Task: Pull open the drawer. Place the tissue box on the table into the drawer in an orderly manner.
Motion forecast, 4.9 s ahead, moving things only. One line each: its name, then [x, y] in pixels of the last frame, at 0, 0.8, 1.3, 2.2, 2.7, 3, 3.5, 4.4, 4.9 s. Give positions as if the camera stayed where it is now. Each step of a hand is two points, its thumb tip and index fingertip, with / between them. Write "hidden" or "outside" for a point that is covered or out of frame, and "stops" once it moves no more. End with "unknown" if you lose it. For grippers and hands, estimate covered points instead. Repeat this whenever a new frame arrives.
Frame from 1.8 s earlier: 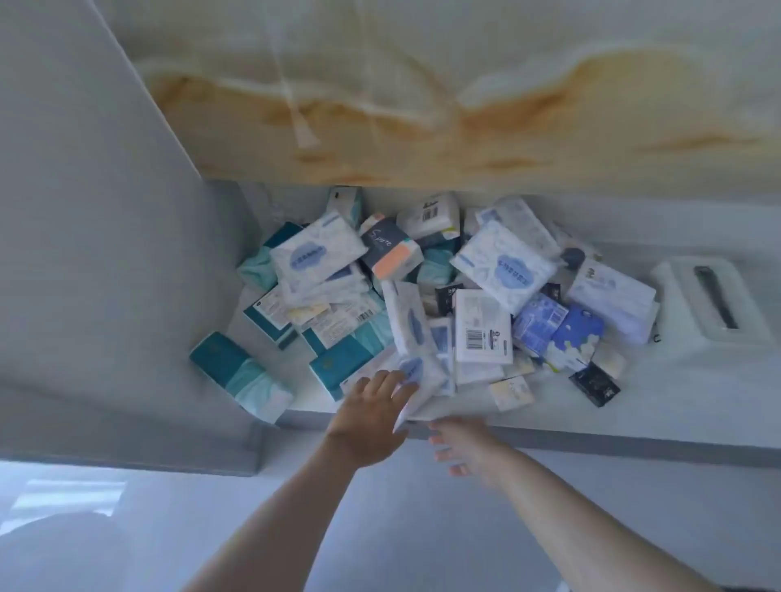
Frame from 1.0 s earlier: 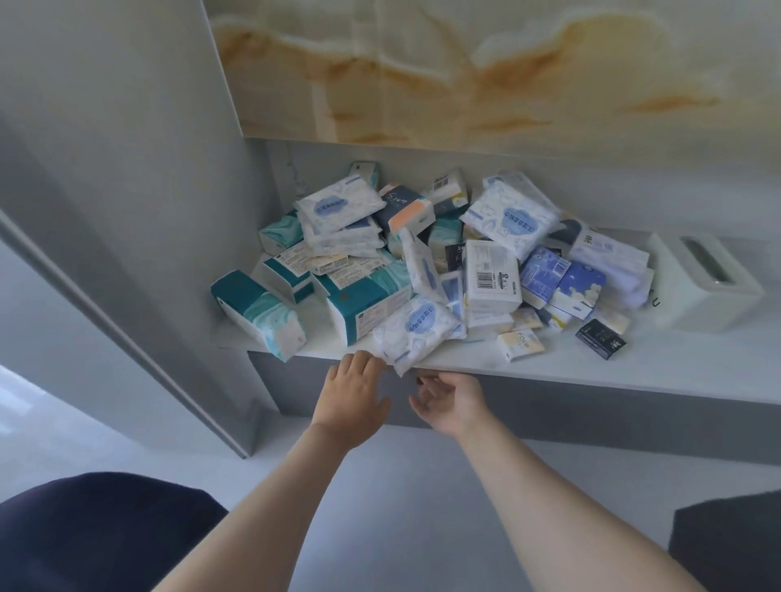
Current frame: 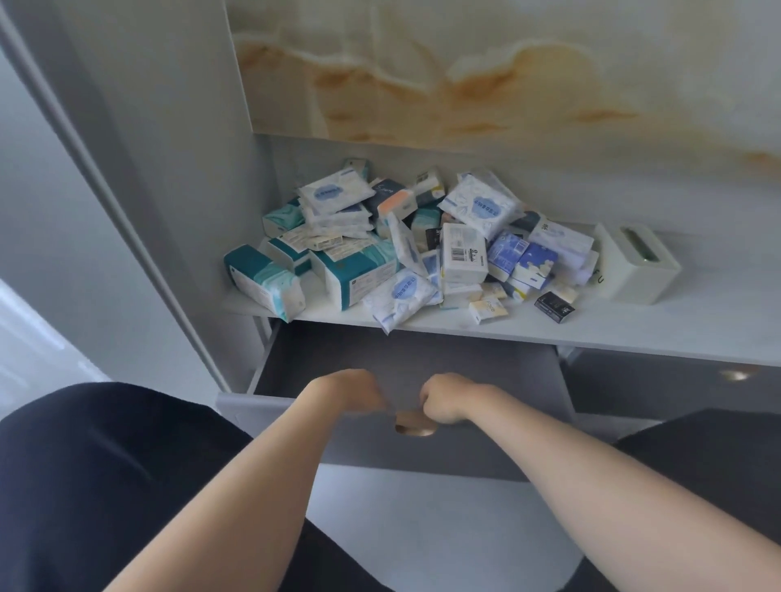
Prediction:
gray drawer with brass handle: [409, 397] [383, 409] stops
teal tissue pack: [264, 282] [264, 282] [262, 273] [325, 368] [305, 359] [301, 357] [295, 367] stops
teal tissue pack: [362, 272] [362, 272] [362, 272] [362, 272] [362, 272] [362, 272] [343, 274] [309, 259] [312, 343]
left hand: [388, 411]/[374, 412] [339, 321]/[341, 320] [261, 293]/[279, 261] [310, 386]/[325, 330] [285, 350]/[294, 325] [283, 353]/[295, 342] [319, 273]/[325, 264] [293, 245]/[274, 234] [317, 285]/[292, 287]
right hand: [435, 410]/[428, 420] [370, 318]/[356, 324] [265, 298]/[285, 266] [305, 346]/[317, 362] [309, 353]/[305, 359] [301, 354]/[301, 344] [335, 266]/[342, 268] [320, 278]/[317, 224] [286, 336]/[308, 296]

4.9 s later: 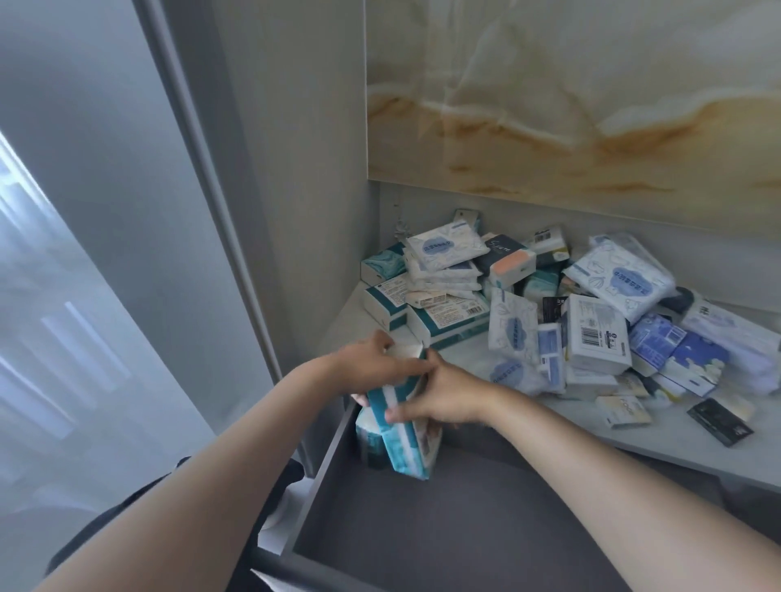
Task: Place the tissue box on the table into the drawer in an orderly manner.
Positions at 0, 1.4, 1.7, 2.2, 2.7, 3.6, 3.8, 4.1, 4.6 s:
teal tissue pack: [449, 317] [449, 317] [449, 317] [425, 332] [416, 332] [433, 302] [433, 314] [434, 344] [413, 475]
teal tissue pack: [389, 300] [389, 300] [389, 300] [389, 300] [389, 297] [377, 300] [369, 306] [368, 363] [359, 477]
left hand: [429, 364]/[394, 355] [401, 390]/[404, 378] [385, 333]/[390, 322] [407, 349]/[402, 313] [396, 319]/[383, 285] [385, 292]/[377, 257] [372, 305]/[368, 265] [374, 343]/[379, 308] [359, 483]/[389, 419]
right hand: [386, 420]/[410, 367] [432, 423]/[429, 434] [432, 331]/[429, 316] [436, 352]/[419, 316] [425, 352]/[413, 310] [422, 307]/[440, 259] [423, 321]/[442, 263] [424, 339]/[442, 281] [419, 499]/[418, 427]

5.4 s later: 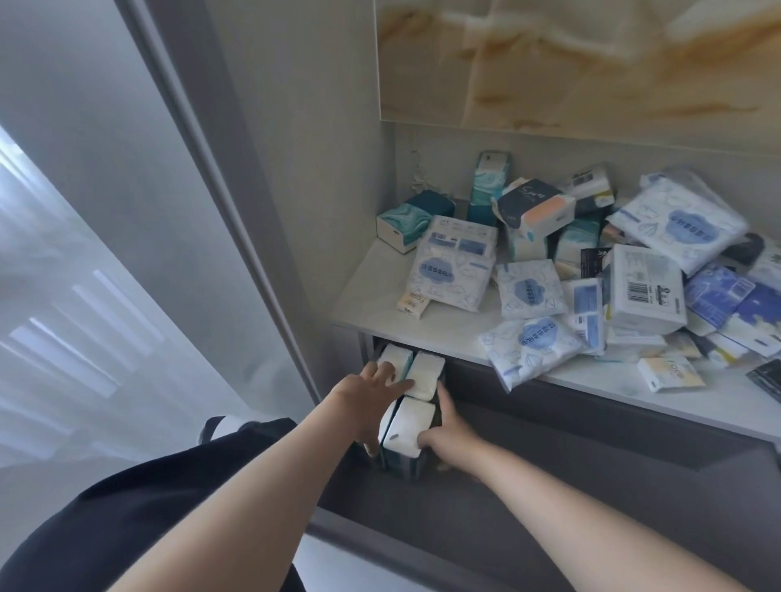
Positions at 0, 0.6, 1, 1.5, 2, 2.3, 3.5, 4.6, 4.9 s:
teal tissue pack: [489, 186] [489, 186] [489, 186] [489, 186] [483, 166] [470, 167] [468, 184] [421, 379] [375, 472]
teal tissue pack: hidden hidden hidden [500, 158] [500, 158] [499, 169] [497, 195] [522, 434] [484, 520]
navy and peach S.pure tissue pack: [533, 209] [533, 209] [521, 202] [490, 237] [484, 232] [459, 269] stops
left hand: [375, 453]/[411, 372] [467, 325]/[469, 311] [471, 235]/[470, 209] [483, 245]/[494, 192] [469, 210]/[472, 191] [445, 204]/[435, 175] [458, 211]/[457, 174] [435, 345]/[409, 306] [385, 434]/[392, 378]
right hand: [420, 444]/[436, 377] [520, 338]/[500, 327] [519, 233]/[536, 188] [487, 254]/[493, 216] [486, 173]/[499, 147] [469, 178]/[478, 161] [494, 232]/[516, 213] [502, 344]/[521, 372] [464, 426]/[480, 436]

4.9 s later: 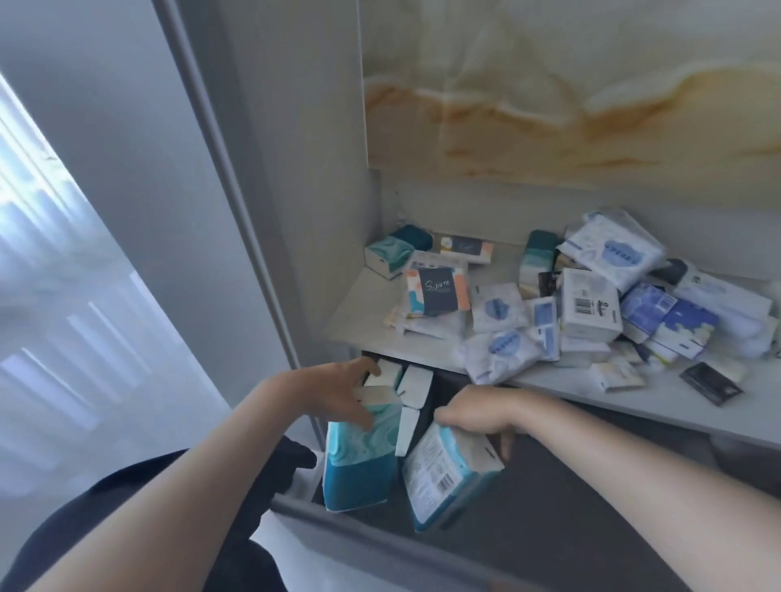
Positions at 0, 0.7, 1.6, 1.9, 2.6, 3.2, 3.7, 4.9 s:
teal tissue pack: [362, 449] [331, 423] [453, 462] [450, 487] [379, 489] [379, 488] [389, 486] [389, 486]
teal tissue pack: [449, 476] [351, 480] [363, 462] stops
teal tissue pack: [538, 259] [538, 259] [538, 259] [538, 259] [538, 259] [538, 259] [538, 259] [537, 242]
left hand: [371, 424]/[377, 380] [348, 406]/[342, 376] [464, 457]/[435, 443] [395, 471]/[416, 443] [347, 490]/[393, 412] [366, 445]/[397, 416] [407, 301]/[416, 303] [409, 268]/[389, 249]
right hand: [438, 417]/[453, 429] [373, 467]/[390, 449] [440, 500]/[446, 431] [463, 528]/[441, 454] [391, 498]/[415, 469] [388, 472]/[402, 430] [449, 315]/[438, 301] [515, 267]/[522, 250]

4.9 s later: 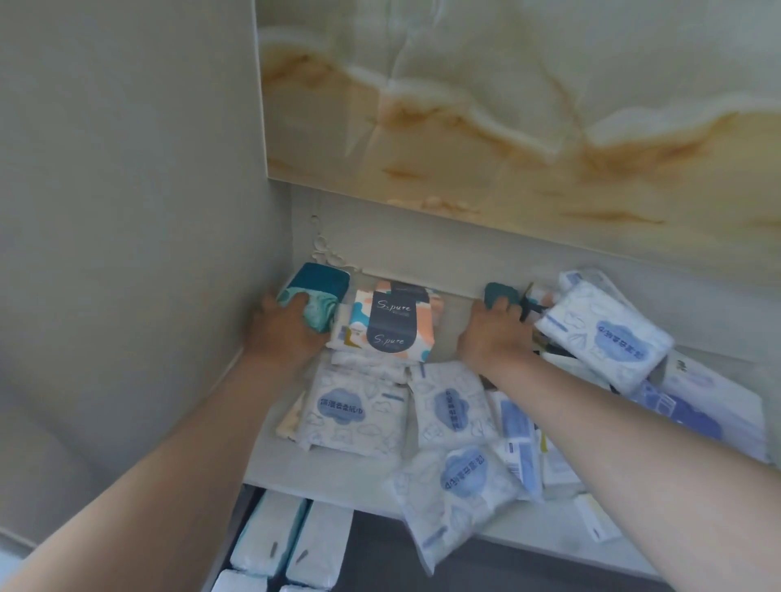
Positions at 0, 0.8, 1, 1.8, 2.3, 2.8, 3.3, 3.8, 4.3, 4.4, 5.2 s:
teal tissue pack: [312, 297] [382, 282] [413, 369] outside outside outside outside outside outside outside outside
teal tissue pack: [502, 303] [480, 292] [523, 410] outside outside outside [397, 575] [373, 570] stops
left hand: [329, 331]/[301, 297] [400, 316]/[345, 225] [421, 434]/[384, 307] outside outside outside/[420, 572] outside/[399, 531] [338, 583]/[372, 527] outside outside outside/[367, 574]
right hand: [475, 338]/[483, 312] [486, 354]/[467, 311] [534, 390]/[522, 346] outside outside outside/[448, 591] [386, 577]/[402, 562] outside/[384, 564] outside outside outside/[387, 558]

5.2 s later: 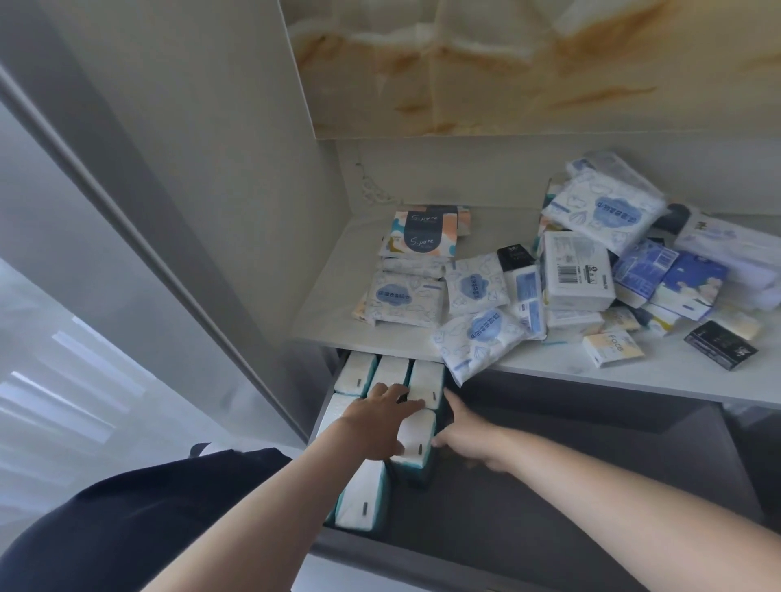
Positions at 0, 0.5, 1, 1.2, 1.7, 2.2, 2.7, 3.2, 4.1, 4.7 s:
navy and peach S.pure tissue pack: [422, 232] [422, 232] [422, 232] [422, 232] [422, 232] [422, 232] [422, 232] [422, 232] [420, 225] [521, 376]
navy and peach S.pure tissue pack: [672, 220] [672, 220] [672, 220] [672, 220] [672, 220] [646, 203] [652, 195] [571, 164] [361, 190] [442, 317]
white wipes pack with blue cloud label: [607, 210] [607, 210] [594, 210] [568, 229] [548, 215] hidden hidden hidden hidden hidden
white and blue wipes packs: [614, 170] [614, 170] [614, 170] [614, 170] [602, 189] [620, 197] [594, 205] stops
left hand: [404, 446]/[422, 394] [483, 344]/[487, 336] [594, 247]/[588, 202] [570, 249]/[576, 201] [544, 219]/[551, 196] [632, 215]/[630, 188] [559, 195]/[559, 172] [551, 180]/[561, 141] [355, 206]/[338, 179] [441, 290]/[438, 275]
right hand: [434, 440]/[435, 387] [527, 318]/[519, 326] [619, 250]/[613, 209] [583, 246]/[562, 216] [635, 230]/[623, 177] [649, 216]/[649, 181] [666, 208]/[659, 191] [589, 176]/[587, 129] [438, 250]/[436, 210] [521, 348]/[553, 342]

